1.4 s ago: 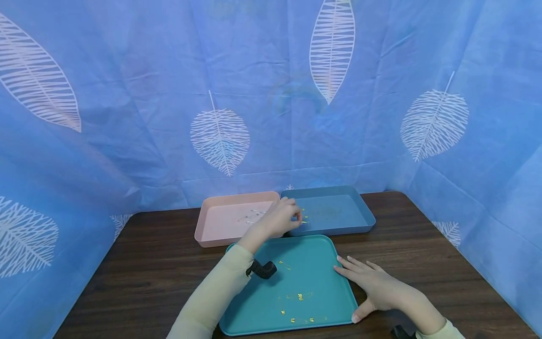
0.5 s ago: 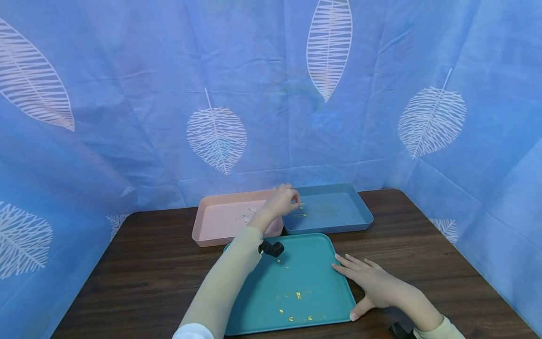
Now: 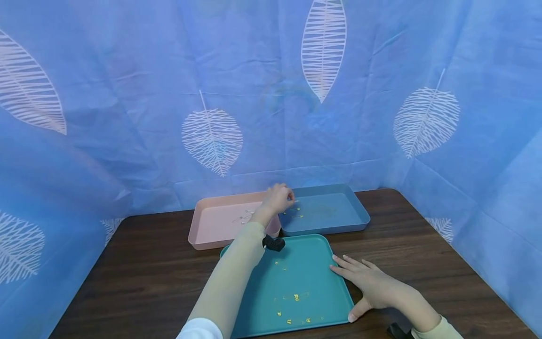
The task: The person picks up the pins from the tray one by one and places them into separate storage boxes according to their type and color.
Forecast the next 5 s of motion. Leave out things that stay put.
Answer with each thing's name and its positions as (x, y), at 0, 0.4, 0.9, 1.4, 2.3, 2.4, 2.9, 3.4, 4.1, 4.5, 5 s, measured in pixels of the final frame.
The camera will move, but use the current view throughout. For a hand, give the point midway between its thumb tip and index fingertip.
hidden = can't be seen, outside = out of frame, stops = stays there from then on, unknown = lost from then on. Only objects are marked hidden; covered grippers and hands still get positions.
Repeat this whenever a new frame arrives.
left hand: (300, 202) (299, 199) (298, 197) (298, 197) (296, 201) (295, 203) (289, 218) (283, 238) (283, 262) stops

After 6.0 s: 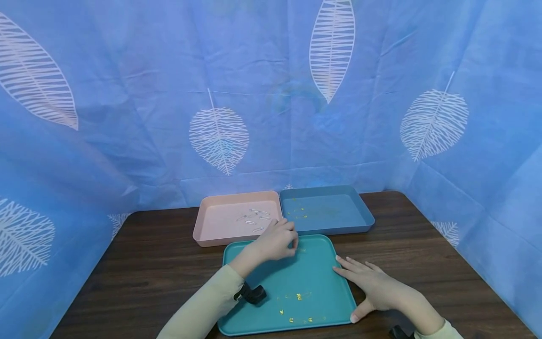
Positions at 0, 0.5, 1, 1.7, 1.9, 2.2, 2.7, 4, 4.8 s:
gold safety pin: (301, 250) (308, 234) (315, 219) (314, 205) (311, 203) (309, 201) (310, 197) hidden hidden
left hand: (300, 250) (309, 234) (316, 220) (315, 205) (313, 203) (311, 203) (311, 198) (312, 197) (302, 206)

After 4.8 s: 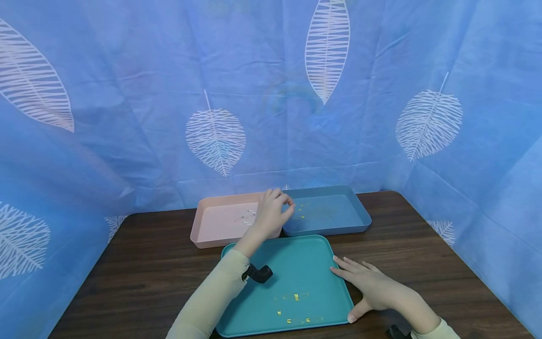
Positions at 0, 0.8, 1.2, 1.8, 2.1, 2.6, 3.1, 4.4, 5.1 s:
gold safety pin: (277, 305) (277, 305) (277, 305) (277, 305) (277, 305) (277, 307) (277, 306) (288, 273) (298, 246)
left hand: (300, 206) (285, 234) (285, 249) (285, 280) (285, 296) (282, 305) (278, 304) (288, 271) (298, 246)

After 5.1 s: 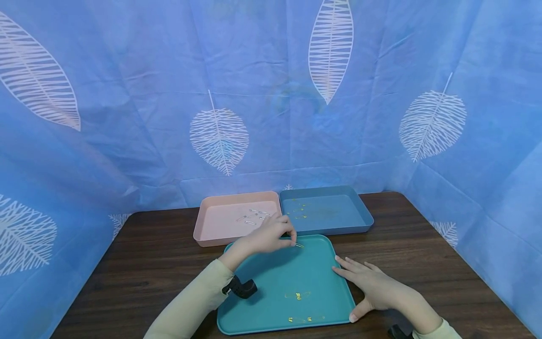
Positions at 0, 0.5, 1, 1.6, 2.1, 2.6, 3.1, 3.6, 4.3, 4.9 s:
gold safety pin: (300, 246) (305, 232) (309, 221) (312, 214) (315, 207) (315, 205) hidden hidden hidden hidden
left hand: (301, 245) (306, 232) (311, 221) (316, 213) (317, 206) (318, 204) (318, 204) (317, 202) (314, 207) (308, 225)

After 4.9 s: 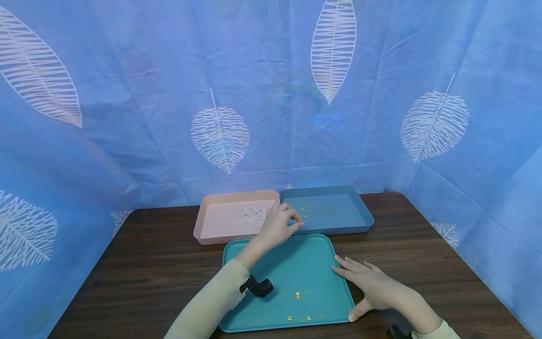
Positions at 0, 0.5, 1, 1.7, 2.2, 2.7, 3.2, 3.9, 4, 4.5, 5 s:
gold safety pin: (291, 296) (291, 296) (291, 296) (291, 296) (295, 297) (298, 296) (305, 281) (311, 256) (313, 252) (318, 237) (321, 222)
left hand: (308, 224) (301, 241) (296, 259) (293, 293) (294, 296) (294, 295) (301, 280) (310, 257) (312, 254) (318, 237) (322, 224)

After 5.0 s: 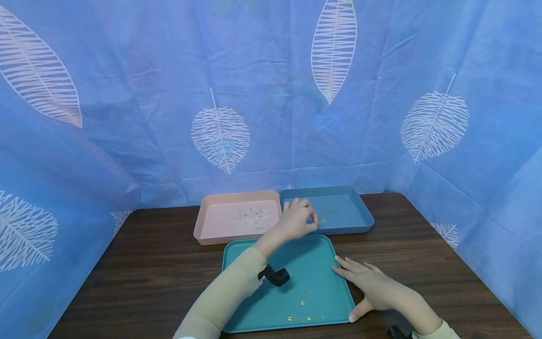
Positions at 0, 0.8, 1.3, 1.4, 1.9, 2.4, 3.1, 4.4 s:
gold safety pin: (321, 222) (323, 209) (323, 202) hidden hidden hidden hidden hidden
left hand: (322, 225) (324, 212) (322, 205) (322, 204) (323, 201) (324, 199) (322, 205) (307, 250)

